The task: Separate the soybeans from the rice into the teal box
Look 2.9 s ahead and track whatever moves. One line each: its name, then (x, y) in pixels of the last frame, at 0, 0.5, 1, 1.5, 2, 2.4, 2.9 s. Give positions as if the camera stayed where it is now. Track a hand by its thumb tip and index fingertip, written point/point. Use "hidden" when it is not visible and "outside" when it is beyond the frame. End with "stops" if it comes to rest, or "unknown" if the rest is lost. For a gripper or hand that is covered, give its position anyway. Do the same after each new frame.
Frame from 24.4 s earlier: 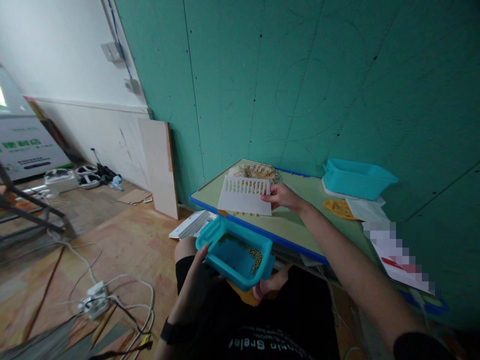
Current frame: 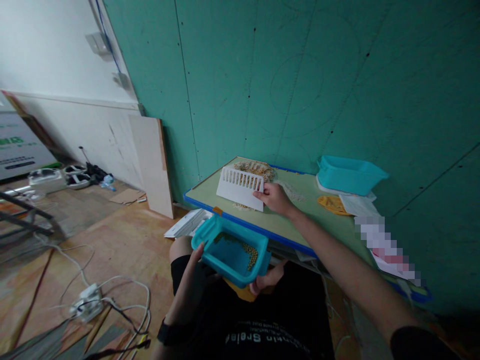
white slotted plastic scraper: (241, 188) (241, 188) (239, 189) (235, 189) (231, 191) (234, 192) (243, 183)
right hand: (252, 195)/(250, 192) (249, 195)/(250, 194) (247, 197)/(249, 195) (243, 196)/(244, 195) (239, 198)/(240, 197) (244, 199)/(244, 198) (252, 190)/(252, 189)

